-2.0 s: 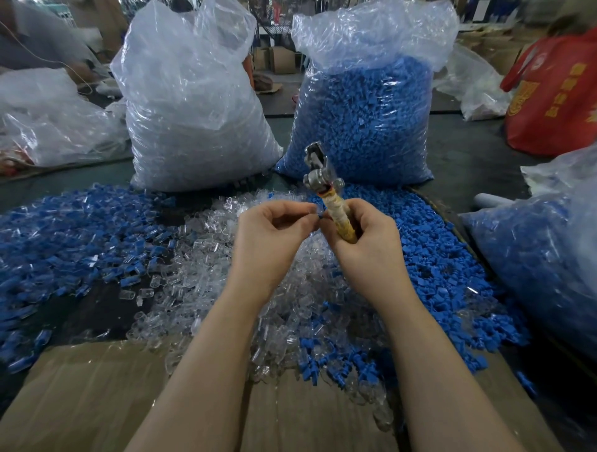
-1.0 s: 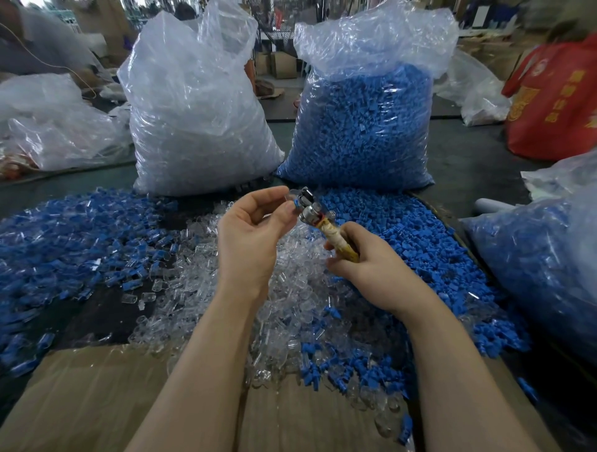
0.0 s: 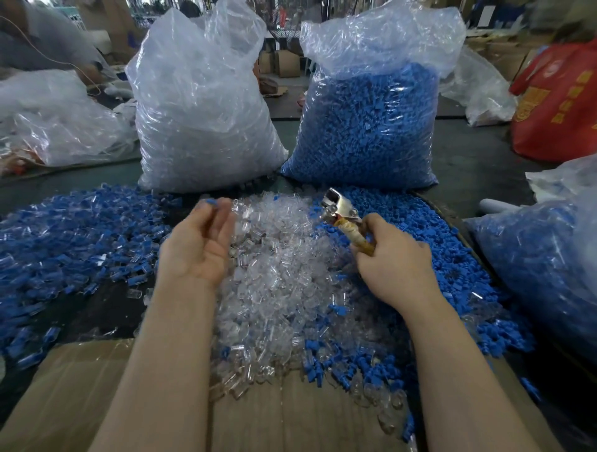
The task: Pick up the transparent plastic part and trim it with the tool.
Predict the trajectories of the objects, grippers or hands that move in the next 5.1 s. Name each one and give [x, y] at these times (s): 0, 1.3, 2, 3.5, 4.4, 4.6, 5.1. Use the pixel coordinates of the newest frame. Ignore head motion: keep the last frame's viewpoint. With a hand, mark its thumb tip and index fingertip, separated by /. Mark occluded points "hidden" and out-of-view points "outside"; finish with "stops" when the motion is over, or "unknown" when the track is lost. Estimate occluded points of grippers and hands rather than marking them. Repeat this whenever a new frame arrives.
metal pliers with taped yellow handle: [345, 224] [366, 239] [366, 221] [346, 198] [334, 222] [344, 202] [345, 199]
small clear and blue plastic part: hidden hidden [312, 224] [323, 212] [299, 199] [308, 205] [323, 215]
left hand: [210, 205]/[214, 200] [287, 246]/[287, 248] [312, 237]/[309, 222] [326, 225]/[324, 211] [302, 211]/[293, 193] [310, 214]/[307, 198] [324, 221]/[322, 204]
right hand: [353, 243]/[357, 233] [384, 260]/[395, 252] [375, 243]/[385, 247] [330, 220]/[336, 228] [325, 249]/[333, 247] [328, 225]/[340, 236] [329, 217]/[340, 234]

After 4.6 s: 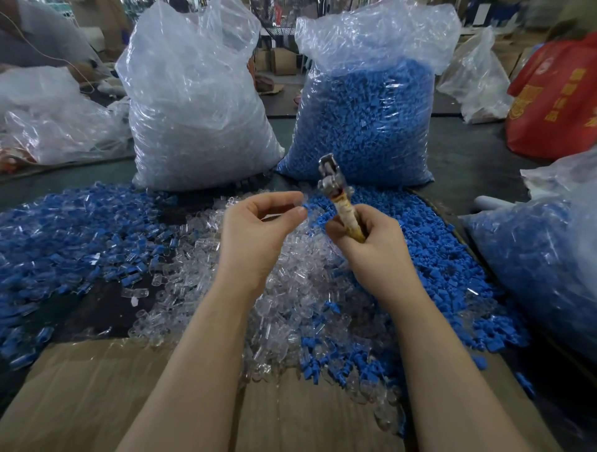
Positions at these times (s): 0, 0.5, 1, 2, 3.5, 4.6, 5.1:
metal pliers with taped yellow handle: [340, 199] [342, 196] [344, 199] [330, 222] [368, 236] [361, 228] [364, 197]
small clear and blue plastic part: [305, 202] [320, 213] [311, 202] [298, 197] hidden hidden hidden
left hand: [307, 212]/[303, 195] [320, 218]/[318, 201] [314, 212]/[309, 194] [300, 209]/[293, 186] [146, 205]/[168, 206] [291, 247]/[284, 250] [322, 223]/[312, 217]
right hand: [325, 222]/[336, 234] [325, 214]/[337, 231] [326, 221]/[333, 231] [322, 255]/[331, 249] [385, 258]/[399, 252] [378, 247]/[389, 236] [345, 217]/[349, 222]

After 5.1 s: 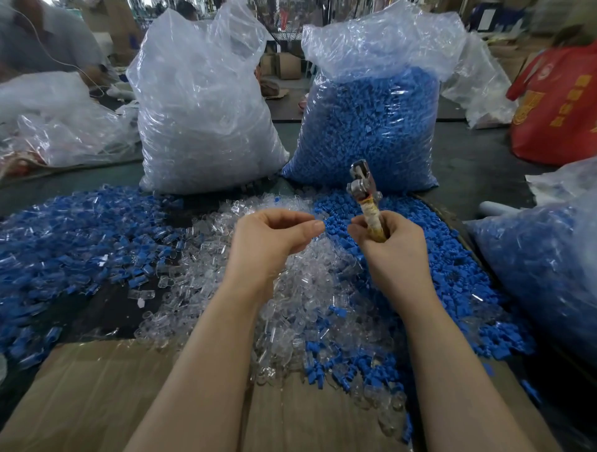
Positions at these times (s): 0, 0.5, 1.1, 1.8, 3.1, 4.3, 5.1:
metal pliers with taped yellow handle: [368, 202] [363, 199] [346, 206] [351, 204] [334, 224] [332, 227] [367, 242]
small clear and blue plastic part: [319, 221] [316, 221] [325, 225] [319, 217] [303, 196] [302, 202] hidden
left hand: [326, 227]/[316, 221] [313, 226]/[313, 212] [314, 225]/[324, 218] [317, 225]/[317, 210] [304, 205]/[300, 187] [300, 211]/[303, 192] [142, 226]/[166, 227]
right hand: [349, 222]/[353, 226] [335, 222]/[342, 220] [324, 232]/[340, 223] [330, 222]/[335, 226] [321, 246]/[331, 247] [332, 252]/[335, 244] [375, 262]/[390, 254]

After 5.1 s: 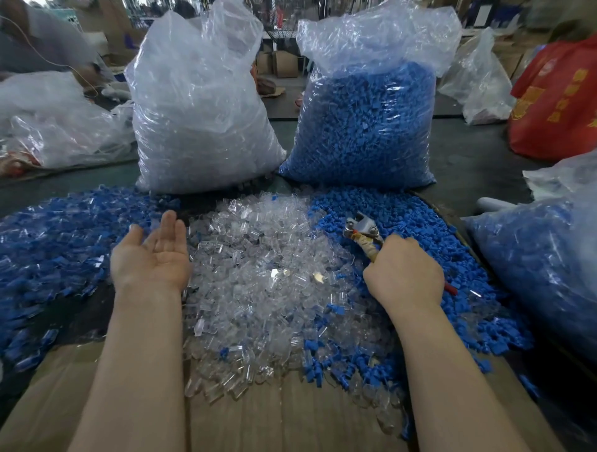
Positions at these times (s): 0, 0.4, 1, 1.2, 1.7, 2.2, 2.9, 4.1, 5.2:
metal pliers with taped yellow handle: [365, 240] [362, 238] [357, 228] [352, 213] [341, 213] [358, 203] [349, 204] stops
small clear and blue plastic part: hidden hidden hidden [312, 228] [326, 225] [319, 218] [316, 221] [312, 204] [323, 218]
left hand: [138, 227]/[162, 227] [276, 234]/[276, 224] [293, 240]/[293, 237] [314, 234]/[316, 219] [320, 228]/[331, 222] [332, 227]/[316, 207] [332, 231]/[323, 209] [316, 216]/[307, 197] [326, 222]/[328, 210]
right hand: [374, 259]/[388, 251] [374, 258]/[387, 252] [365, 241]/[374, 242] [348, 231]/[357, 229] [325, 236]/[330, 235] [330, 220]/[337, 223] [325, 222]/[334, 230] [334, 228]/[339, 230] [328, 221]/[336, 231]

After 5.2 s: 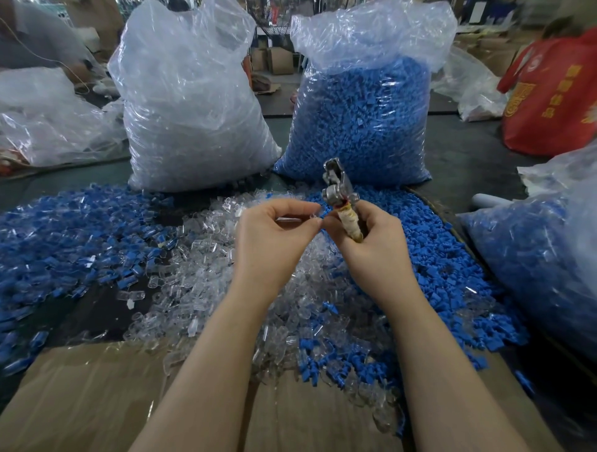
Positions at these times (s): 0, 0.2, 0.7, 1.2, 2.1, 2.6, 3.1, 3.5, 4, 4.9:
metal pliers with taped yellow handle: [342, 205] [346, 203] [345, 211] [332, 219] [335, 211] [334, 222] [330, 229] [329, 229] [336, 225] [320, 228]
small clear and blue plastic part: [318, 215] [320, 214] [299, 197] [299, 197] [318, 217] [297, 198] [303, 203] [301, 203] [173, 217] hidden
left hand: [321, 219]/[323, 207] [324, 217]/[324, 205] [304, 207]/[295, 193] [302, 209]/[297, 194] [316, 224]/[318, 214] [301, 209]/[288, 191] [302, 213]/[291, 191] [302, 211]/[299, 188] [171, 213]/[179, 211] [327, 232]/[325, 226]
right hand: [323, 218]/[332, 228] [326, 215]/[335, 229] [329, 224]/[335, 232] [320, 237]/[328, 241] [322, 226]/[325, 224] [320, 241]/[325, 239] [331, 249]/[325, 246] [333, 251]/[325, 245] [336, 244]/[338, 243] [320, 252]/[323, 230]

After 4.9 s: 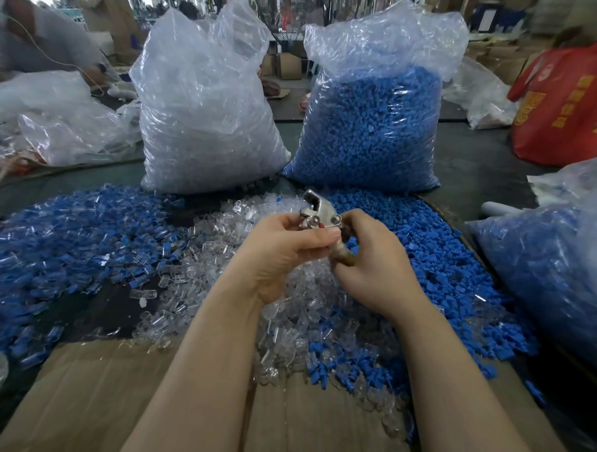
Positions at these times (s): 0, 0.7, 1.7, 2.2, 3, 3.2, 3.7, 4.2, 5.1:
metal pliers with taped yellow handle: [331, 233] [375, 233] [361, 206] [363, 188] [366, 185] [365, 183] [359, 186] [350, 190] [342, 197]
small clear and blue plastic part: hidden hidden hidden [315, 222] [320, 206] [324, 210] [331, 215] [328, 213] [314, 199]
left hand: [338, 237]/[336, 231] [239, 257]/[229, 247] [274, 243]/[275, 235] [312, 226]/[319, 209] [314, 213]/[318, 206] [318, 217]/[322, 211] [332, 226]/[329, 210] [329, 221]/[324, 206] [310, 203]/[310, 194]
right hand: [330, 256]/[333, 235] [389, 259]/[409, 253] [363, 233]/[371, 234] [345, 222]/[345, 222] [337, 216]/[340, 223] [339, 214]/[341, 220] [338, 216]/[341, 225] [335, 219]/[336, 227] [327, 238]/[328, 233]

